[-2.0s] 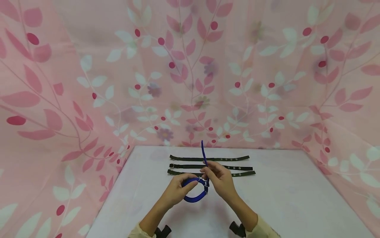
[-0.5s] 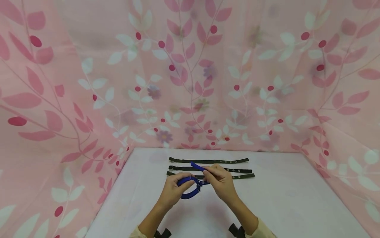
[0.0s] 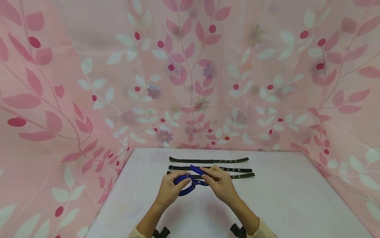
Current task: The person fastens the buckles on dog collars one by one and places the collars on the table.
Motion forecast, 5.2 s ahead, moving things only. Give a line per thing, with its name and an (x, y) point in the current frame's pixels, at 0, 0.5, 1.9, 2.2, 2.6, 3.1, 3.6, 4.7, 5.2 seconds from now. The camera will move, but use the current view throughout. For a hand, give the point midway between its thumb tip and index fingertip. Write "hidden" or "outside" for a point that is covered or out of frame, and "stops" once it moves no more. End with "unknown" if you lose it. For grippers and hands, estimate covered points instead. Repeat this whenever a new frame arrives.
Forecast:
blue dog collar: (189, 182) (189, 182) (192, 188) (192, 187) (193, 188) (193, 187) (195, 186) (199, 187) (200, 187)
right hand: (200, 174) (199, 180) (194, 180) (194, 181) (196, 182) (196, 182) (199, 179) (201, 177) (202, 178)

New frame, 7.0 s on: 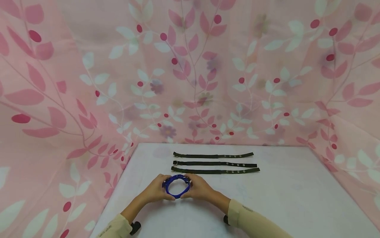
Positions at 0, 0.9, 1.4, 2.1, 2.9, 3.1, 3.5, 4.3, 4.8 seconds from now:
left hand: (172, 190) (168, 194) (164, 179) (157, 169) (165, 165) (170, 166) (172, 169) stops
right hand: (180, 188) (178, 193) (183, 188) (225, 175) (245, 174) (245, 175) (244, 173) (247, 176) (249, 179)

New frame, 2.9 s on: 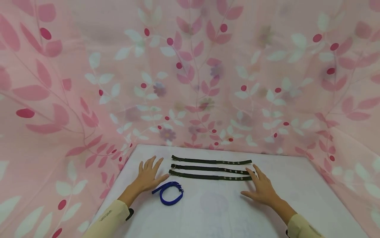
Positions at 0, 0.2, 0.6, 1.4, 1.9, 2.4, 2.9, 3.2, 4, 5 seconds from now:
olive green dog collar: (211, 177) (211, 177) (211, 177) (209, 178) (209, 180) (208, 173) (210, 183) (211, 187) (212, 196) (212, 197)
left hand: (163, 167) (168, 169) (170, 172) (170, 175) (169, 174) (168, 165) (170, 166) (173, 170) (178, 171) (181, 167)
right hand: (243, 181) (243, 182) (242, 180) (245, 183) (247, 186) (244, 180) (244, 177) (244, 177) (240, 174) (232, 179)

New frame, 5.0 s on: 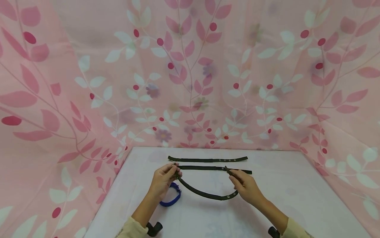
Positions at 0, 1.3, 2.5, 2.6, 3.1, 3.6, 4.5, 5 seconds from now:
left hand: (177, 167) (190, 166) (200, 174) (199, 173) (200, 175) stops
right hand: (228, 176) (214, 177) (201, 177) (200, 177) (198, 177) (199, 179) (199, 177) (195, 181)

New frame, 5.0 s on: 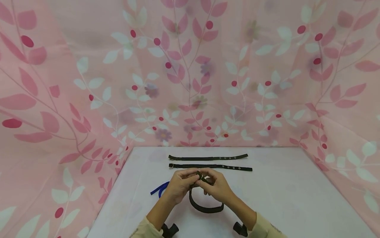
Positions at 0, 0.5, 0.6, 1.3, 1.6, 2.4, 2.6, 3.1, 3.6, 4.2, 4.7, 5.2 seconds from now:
olive green dog collar: (206, 196) (204, 186) (205, 184) (208, 176) (209, 177) (211, 177) (212, 178) (215, 177) (212, 174) (207, 173) (205, 178) (205, 179)
left hand: (199, 175) (191, 165) (187, 162) (165, 150) (166, 152) (169, 157) (168, 158) (172, 159) (192, 168) (204, 174) (203, 179) (204, 182)
right hand: (195, 178) (198, 179) (199, 179) (206, 175) (206, 176) (209, 177) (209, 180) (210, 177) (211, 171) (209, 170) (207, 165) (206, 160)

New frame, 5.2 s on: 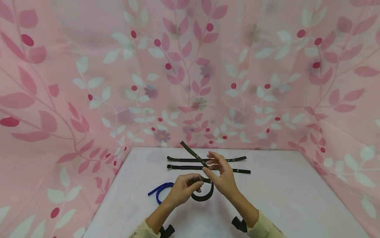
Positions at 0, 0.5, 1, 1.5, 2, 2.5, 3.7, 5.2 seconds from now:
olive green dog collar: (203, 181) (201, 182) (198, 182) (194, 177) (192, 177) (192, 180) (192, 185) (203, 181)
left hand: (203, 184) (200, 184) (196, 180) (190, 174) (189, 174) (191, 175) (191, 172) (166, 159)
right hand: (205, 162) (204, 160) (207, 164) (205, 169) (203, 173) (201, 175) (196, 181) (199, 182)

